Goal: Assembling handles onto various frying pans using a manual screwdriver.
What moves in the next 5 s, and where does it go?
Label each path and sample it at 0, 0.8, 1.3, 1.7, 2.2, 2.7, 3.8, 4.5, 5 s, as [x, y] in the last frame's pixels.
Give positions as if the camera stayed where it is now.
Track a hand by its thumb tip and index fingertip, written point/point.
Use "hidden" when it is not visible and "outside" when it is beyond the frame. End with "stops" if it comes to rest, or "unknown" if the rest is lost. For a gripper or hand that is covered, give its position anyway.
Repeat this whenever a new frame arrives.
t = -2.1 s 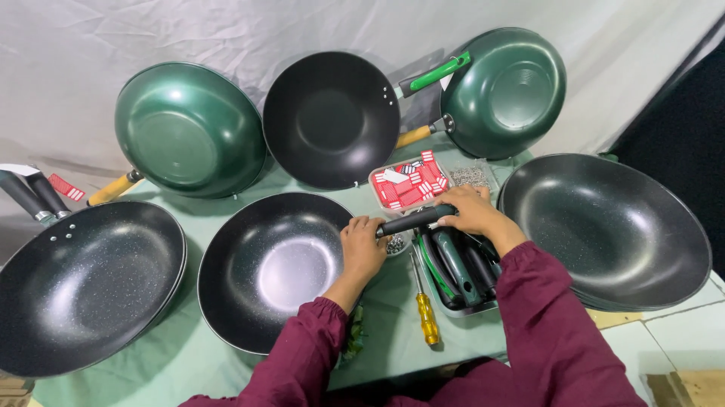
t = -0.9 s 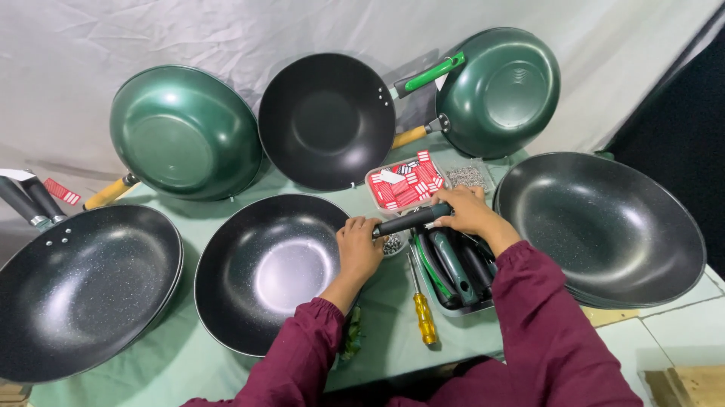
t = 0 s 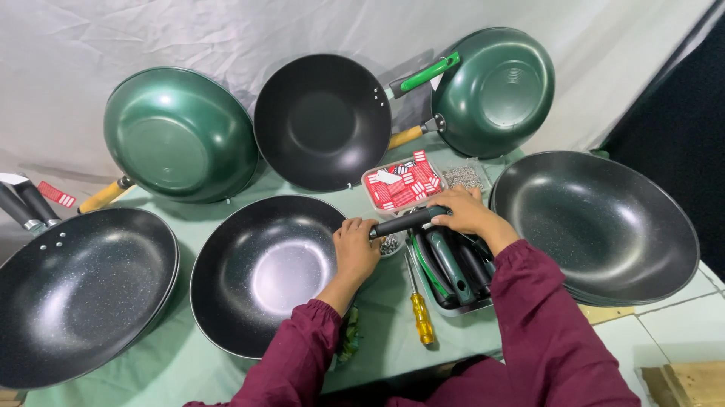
black and dark green pan handle: [409, 220] [410, 220] [411, 220] [410, 219] [419, 214] [421, 212] [409, 218] stops
left hand: [380, 241]/[376, 225] [380, 241]/[375, 225] [381, 241]/[377, 225] [383, 240]/[375, 224] [427, 225]/[426, 201] [430, 220]/[427, 203] [374, 248]/[368, 221] [371, 242]/[363, 229] [376, 245]/[368, 230]
right hand: [432, 223]/[430, 207] [436, 228]/[432, 205] [434, 222]/[430, 205] [432, 215]/[430, 204] [430, 214]/[431, 199] [450, 187]/[444, 184] [449, 198]/[443, 194] stops

